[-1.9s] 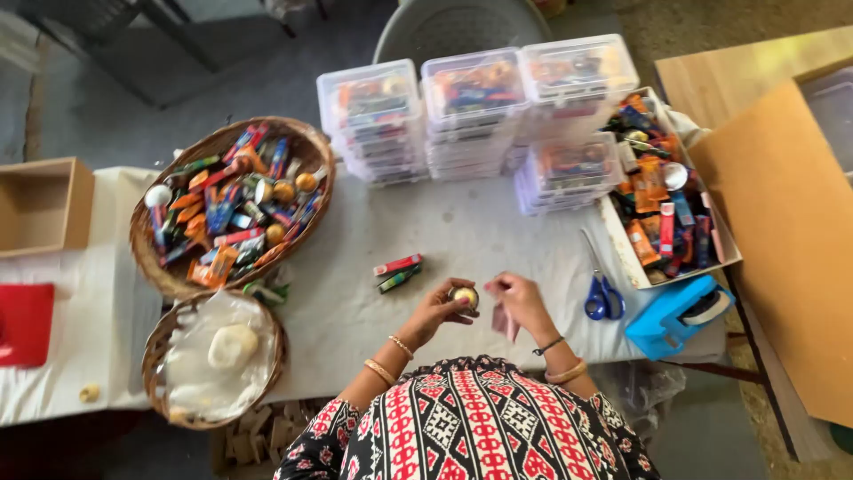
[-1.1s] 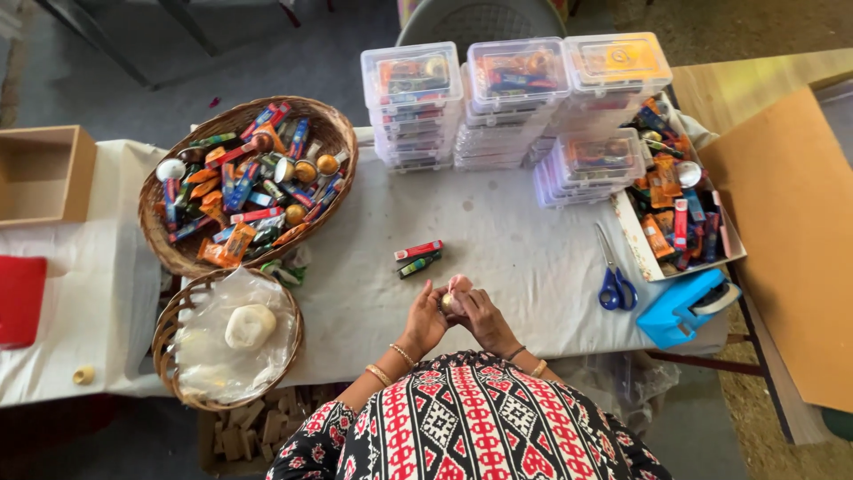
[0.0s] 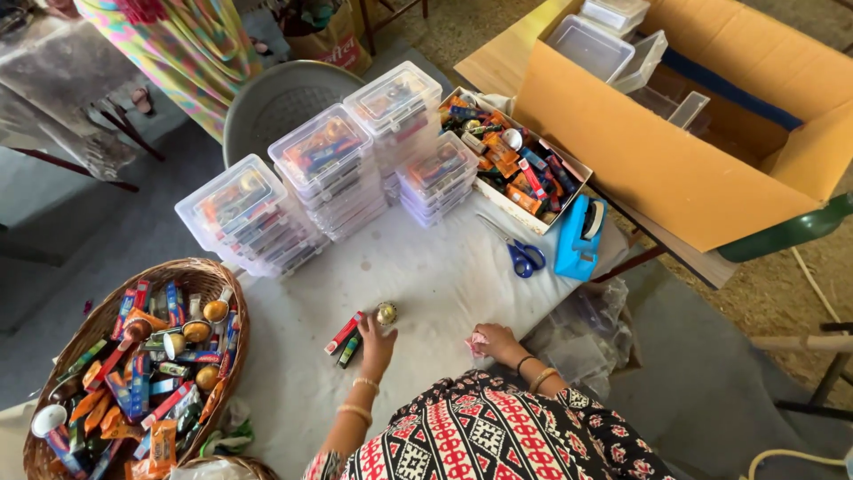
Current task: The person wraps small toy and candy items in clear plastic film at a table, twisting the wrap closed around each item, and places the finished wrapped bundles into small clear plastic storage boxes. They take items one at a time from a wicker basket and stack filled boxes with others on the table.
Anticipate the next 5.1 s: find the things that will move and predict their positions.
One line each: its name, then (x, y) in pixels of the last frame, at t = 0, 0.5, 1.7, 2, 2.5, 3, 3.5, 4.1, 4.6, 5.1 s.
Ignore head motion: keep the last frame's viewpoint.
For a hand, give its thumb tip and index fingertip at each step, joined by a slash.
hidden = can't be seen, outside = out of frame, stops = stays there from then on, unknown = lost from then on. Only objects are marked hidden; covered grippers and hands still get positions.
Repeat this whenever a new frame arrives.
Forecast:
pink cloth: (476, 345) (483, 321) (485, 296) (429, 336) (355, 351) (350, 346) (392, 351) (432, 357) (393, 345) (419, 340)
orange candy packet: (522, 200) (522, 200) (456, 277) (402, 329) (381, 333) (376, 362) (374, 338) (369, 331) (360, 341) (360, 341)
blue and red candy stick: (344, 332) (344, 332) (344, 332) (344, 332) (344, 332) (344, 332) (344, 332) (344, 332) (335, 328) (330, 321)
dark green candy stick: (350, 348) (350, 348) (350, 348) (350, 348) (350, 348) (350, 348) (350, 348) (350, 348) (345, 335) (340, 324)
left hand: (396, 328)/(376, 308) (393, 374)/(384, 340) (412, 350)/(391, 322) (410, 344)/(404, 326) (353, 346)/(380, 330) (376, 348)/(379, 337) (388, 349)/(386, 339) (359, 353)/(352, 342) (344, 356)/(328, 346) (361, 354)/(356, 344)
right hand: (472, 348)/(476, 338) (473, 302)/(485, 316) (477, 274)/(469, 275) (425, 312)/(420, 316) (390, 380)/(364, 365) (375, 353)/(355, 340) (389, 356)/(384, 358) (433, 346)/(433, 340) (398, 329)/(394, 307) (426, 327)/(420, 320)

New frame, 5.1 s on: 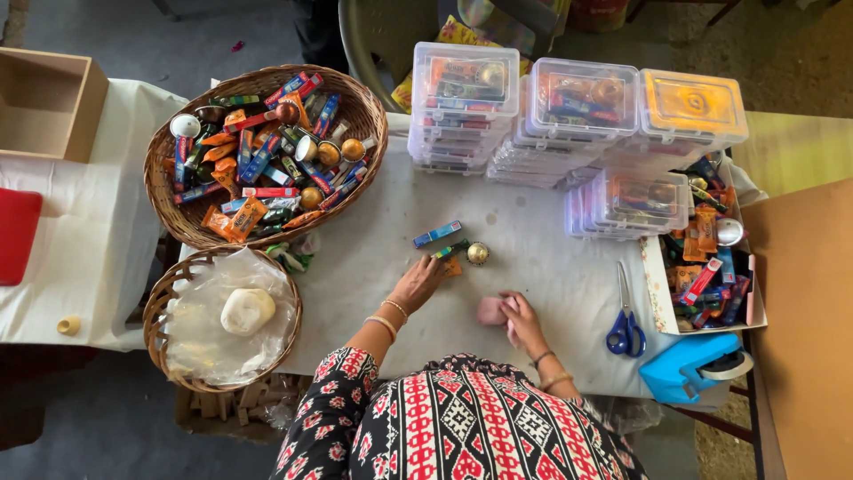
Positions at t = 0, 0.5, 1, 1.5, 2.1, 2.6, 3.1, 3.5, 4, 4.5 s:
pink cloth: (492, 311) (503, 319) (552, 309) (598, 287) (608, 295) stops
small clear plastic bag: hidden hidden hidden hidden hidden (182, 391) (331, 346) (423, 278) (465, 277) (467, 279)
left hand: (437, 278)/(441, 268) (437, 277)/(441, 255) (365, 372)/(367, 340) (213, 353)/(204, 352) (192, 342)/(188, 347) (149, 383)/(142, 388) (291, 331)/(286, 328) (418, 305)/(395, 265) (445, 297)/(448, 269) (448, 309)/(451, 271)
right hand: (501, 304)/(499, 294) (509, 312)/(508, 306) (553, 301)/(556, 295) (582, 288)/(601, 279) (521, 290)/(526, 276) (378, 287)/(371, 275) (350, 319)/(338, 302) (443, 281)/(451, 253) (490, 304)/(501, 278) (492, 302)/(498, 282)

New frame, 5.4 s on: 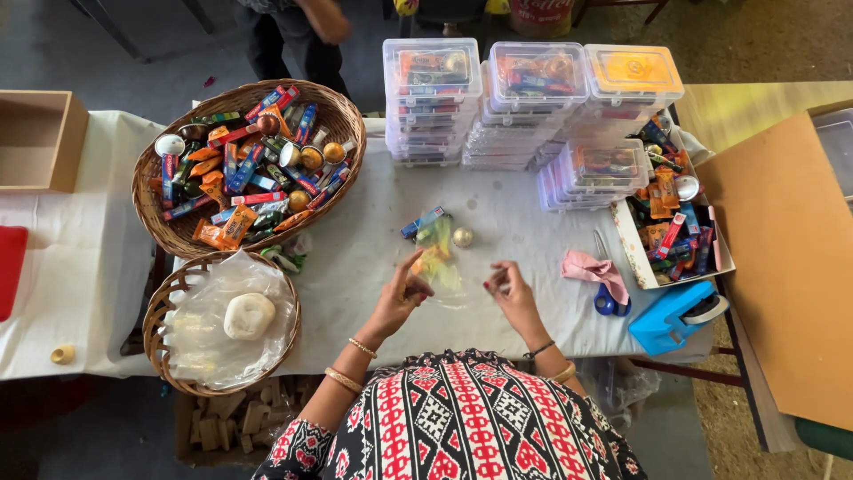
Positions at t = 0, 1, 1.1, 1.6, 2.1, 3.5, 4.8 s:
small clear plastic bag: (450, 271) (451, 286) (450, 284) (445, 283) (451, 280) (444, 288) (433, 276)
left hand: (424, 295)/(419, 250) (415, 319)/(438, 279) (417, 320)/(439, 280) (414, 309)/(432, 273) (417, 291)/(414, 290) (415, 289)/(408, 288) (403, 264)/(412, 266)
right hand: (485, 283)/(493, 266) (473, 286)/(480, 267) (475, 287)/(479, 275) (470, 299)/(466, 294) (484, 284)/(493, 277) (480, 294)/(484, 284) (465, 292)/(442, 290)

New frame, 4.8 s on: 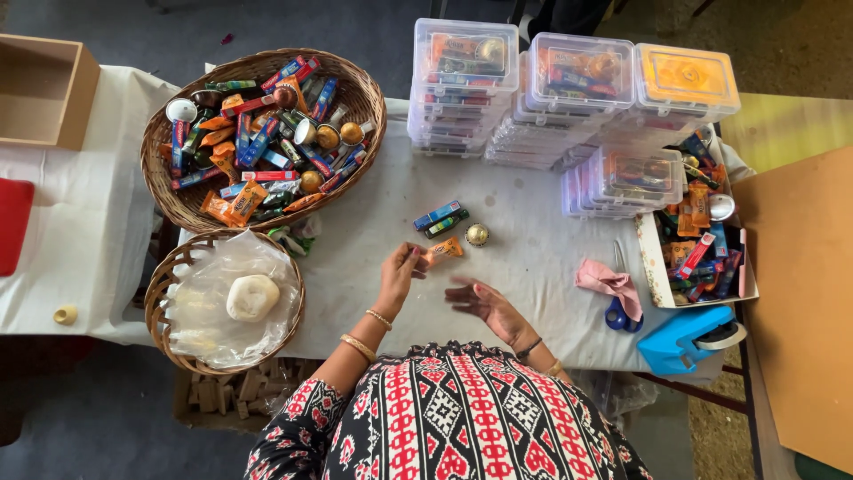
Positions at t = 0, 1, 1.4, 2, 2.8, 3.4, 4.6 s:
dark green candy stick: (445, 224) (445, 224) (445, 224) (451, 213) (477, 220) (462, 270) (424, 272)
small clear plastic bag: (445, 264) (447, 263) (436, 263) (423, 265) (421, 260) (437, 266) (430, 265)
left hand: (416, 249)/(425, 252) (425, 305)/(424, 258) (396, 279)/(396, 264) (386, 283)/(384, 268) (387, 280)/(383, 265) (400, 277)/(398, 261) (399, 271)/(399, 266)
right hand: (477, 286)/(454, 280) (485, 255)/(459, 247) (484, 242)/(462, 264) (465, 222)/(463, 210) (498, 232)/(499, 228) (481, 273)/(480, 279) (447, 283)/(434, 268)

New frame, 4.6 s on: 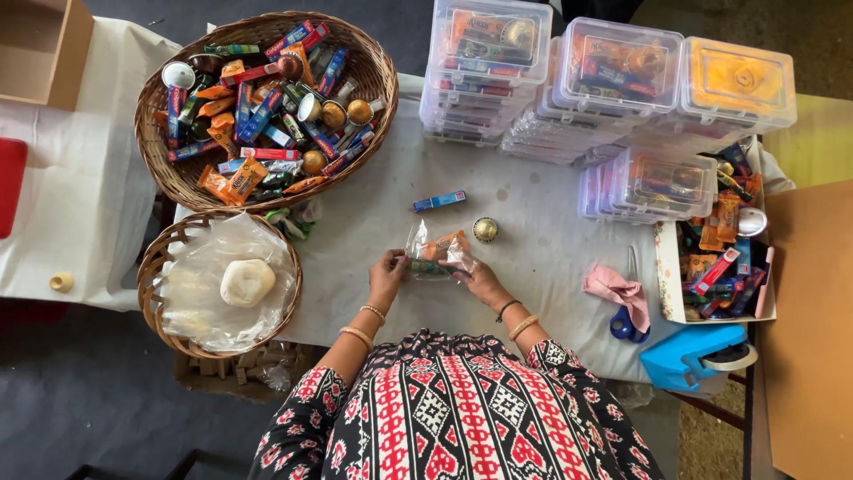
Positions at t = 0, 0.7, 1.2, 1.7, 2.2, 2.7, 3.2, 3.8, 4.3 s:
blue and red candy stick: (439, 201) (439, 201) (434, 203) (493, 211) (505, 268) (496, 277) (501, 276) (434, 252) (427, 251)
right hand: (453, 275)/(441, 260) (473, 264)/(469, 256) (456, 211)/(446, 191) (503, 229)/(499, 214) (523, 275)/(512, 267) (516, 277)/(506, 273) (522, 275)/(514, 273) (463, 254)/(463, 244) (449, 250)/(456, 247)

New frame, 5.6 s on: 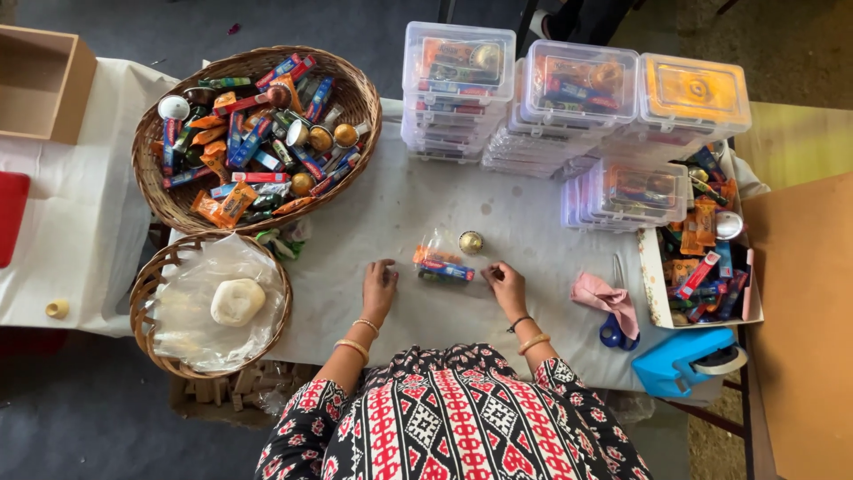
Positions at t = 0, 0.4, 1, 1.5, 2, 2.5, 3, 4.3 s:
gold foil-wrapped round chocolate: (471, 241) (471, 241) (471, 241) (471, 241) (471, 241) (471, 241) (471, 241) (479, 261)
orange candy packet: (431, 255) (431, 255) (442, 252) (511, 267) (499, 267) (460, 262) (436, 245) (419, 243)
blue and red candy stick: (446, 269) (423, 266) stops
dark green candy stick: (440, 277) (422, 278) stops
left hand: (397, 274)/(395, 264) (401, 277)/(390, 258) (399, 281)/(393, 263) stops
right hand: (482, 269)/(486, 270) (464, 263)/(464, 256) (463, 262)/(467, 260) (523, 280)/(528, 279) (516, 275)/(513, 269) (479, 264)/(474, 261) (467, 251)/(467, 245) (477, 271)/(491, 250)

